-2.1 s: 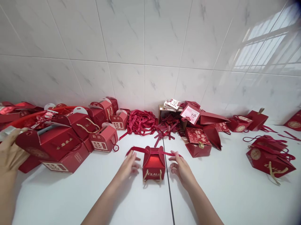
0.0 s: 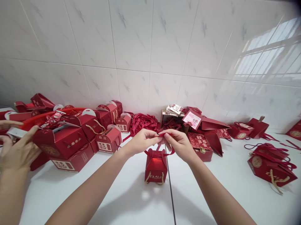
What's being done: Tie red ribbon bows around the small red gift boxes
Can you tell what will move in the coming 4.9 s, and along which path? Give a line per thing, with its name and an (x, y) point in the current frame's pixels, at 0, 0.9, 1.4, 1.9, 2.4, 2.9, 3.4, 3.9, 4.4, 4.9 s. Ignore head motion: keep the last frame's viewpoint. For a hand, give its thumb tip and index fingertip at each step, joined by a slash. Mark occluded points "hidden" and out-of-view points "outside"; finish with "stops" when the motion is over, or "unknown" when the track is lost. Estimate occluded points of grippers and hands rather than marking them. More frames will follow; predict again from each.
red gift box with gold rope handles: (156, 167) (155, 169) (156, 167) (155, 167) (156, 166) (156, 167) (157, 168) (156, 166) (157, 170) (158, 180)
red satin ribbon: (159, 139) (156, 140) (155, 141) (156, 139) (159, 137) (155, 156) (157, 156) (157, 158) (157, 162) (158, 164)
left hand: (163, 139)/(162, 146) (155, 150)/(155, 135) unknown
right hand: (166, 134)/(158, 134) (170, 141)/(161, 135) (166, 142)/(158, 139) (166, 139)/(159, 135) (173, 140)/(167, 132) (190, 157)/(189, 152) (165, 156)/(164, 150) (170, 154)/(175, 156) (169, 155)/(168, 161) (160, 169)/(160, 172)

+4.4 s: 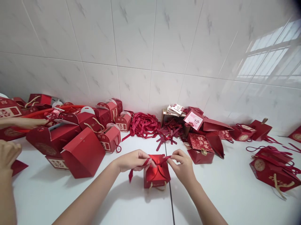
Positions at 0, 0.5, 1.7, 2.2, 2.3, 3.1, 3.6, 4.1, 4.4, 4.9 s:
red gift box with gold rope handles: (157, 173) (157, 183) (153, 179) (163, 180) (185, 187) (283, 195) stops
red satin ribbon: (157, 163) (158, 166) (154, 169) (164, 172) (189, 174) (285, 179) stops
red gift box with cream label and red cord handles: (110, 139) (110, 139) (110, 139) (110, 139) (110, 139) (119, 139) (137, 164) (145, 179) (145, 179) (143, 177)
red satin ribbon: hidden hidden hidden hidden hidden hidden hidden (143, 131) (139, 134) (154, 128)
left hand: (152, 164)/(152, 171) (153, 170)/(163, 169) (140, 164)/(140, 168) (145, 168)/(143, 152) (132, 155)/(127, 140) (121, 138)/(121, 137) (136, 156)/(139, 157) (147, 179)/(149, 183) (148, 193)/(150, 185) (142, 179)/(147, 166)
right hand: (169, 157)/(168, 162) (160, 171)/(159, 175) (173, 174)/(173, 167) (168, 193)/(180, 161) (191, 190)/(205, 167) (174, 163)/(165, 154) (142, 134)/(144, 133) (141, 127)/(141, 128) (137, 129)/(137, 129) (159, 123)/(156, 122)

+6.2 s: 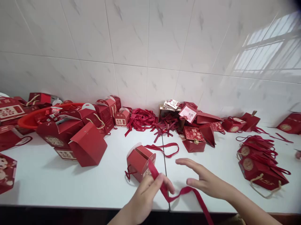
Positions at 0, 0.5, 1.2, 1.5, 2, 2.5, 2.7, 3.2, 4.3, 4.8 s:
red satin ribbon: (176, 195) (163, 191) (161, 193) (160, 193) (159, 192) (160, 193) (161, 195) (161, 194) (152, 158) (150, 161)
right hand: (184, 184)/(177, 166) (163, 168)/(163, 174) (152, 165)/(156, 174) (152, 165)/(157, 175) (152, 163)/(157, 171) (152, 161)/(157, 168) (154, 164)/(159, 169) (150, 158)/(155, 166) (180, 156)/(177, 156) (141, 146)/(145, 154)

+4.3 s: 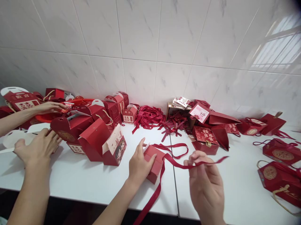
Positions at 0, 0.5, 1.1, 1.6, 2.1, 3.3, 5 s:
red satin ribbon: (165, 161) (160, 161) (157, 161) (147, 156) (165, 161) (156, 160) (157, 157)
left hand: (153, 153)/(145, 138) (143, 152)/(141, 146) (144, 155)/(141, 145) (110, 156)/(100, 140) (146, 152)/(145, 154) (144, 157)/(133, 165) (138, 132)/(140, 131)
right hand: (197, 162)/(194, 162) (150, 146)/(154, 155) (147, 150)/(154, 157) (155, 142)/(153, 143) (179, 142)/(177, 142) (167, 159)/(171, 163) (194, 139)/(190, 136)

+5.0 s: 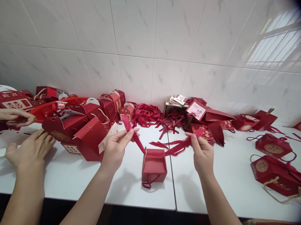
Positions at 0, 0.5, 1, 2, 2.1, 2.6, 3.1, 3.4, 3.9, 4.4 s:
red gift box with cream label and red cord handles: (154, 166) (155, 168) (154, 168) (153, 167) (152, 167) (154, 165) (156, 166) (156, 166) (157, 166) (157, 173)
red satin ribbon: (154, 155) (155, 156) (155, 156) (152, 139) (152, 138) (154, 150) (155, 156) (155, 157) (157, 158) (157, 164)
left hand: (135, 131)/(136, 130) (142, 125)/(144, 122) (149, 125)/(151, 124) (149, 130)/(149, 139) (150, 133)/(154, 142) (122, 158)/(123, 150) (117, 173)/(117, 172) (139, 159)/(139, 156) (148, 159)/(143, 155) (151, 164)/(153, 170)
right hand: (191, 137)/(186, 134) (181, 128)/(177, 126) (181, 125)/(176, 126) (164, 138)/(155, 139) (164, 137)/(155, 137) (187, 154)/(186, 158) (195, 162)/(197, 162) (175, 154)/(171, 150) (168, 156)/(170, 153) (166, 158)/(165, 165)

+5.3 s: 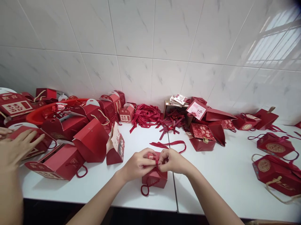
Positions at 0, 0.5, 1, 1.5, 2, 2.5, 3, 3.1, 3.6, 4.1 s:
red gift box with cream label and red cord handles: (155, 173) (154, 171) (155, 170) (156, 170) (238, 166) (248, 162) stops
red satin ribbon: (157, 162) (154, 162) (155, 162) (156, 164) (242, 157) (254, 153) stops
red and cream gift box with cartoon couple: (115, 145) (115, 145) (115, 145) (115, 145) (116, 144) (154, 173) (155, 178) (144, 170) (134, 162) (144, 161)
left hand: (155, 164)/(159, 169) (144, 159)/(148, 163) (146, 158)/(141, 163) (145, 159)/(145, 160) (118, 141)/(99, 135) (148, 169)/(136, 154) (147, 173)/(152, 172) (137, 166)/(139, 163) (128, 157)/(129, 156) (140, 159)/(141, 155)
right hand: (162, 168)/(161, 169) (167, 162)/(168, 162) (171, 165)/(171, 160) (160, 186)/(163, 151) (224, 165)/(265, 163) (163, 170)/(162, 157) (165, 164)/(162, 165) (171, 143)/(166, 145) (164, 130)/(167, 132) (177, 130)/(176, 130)

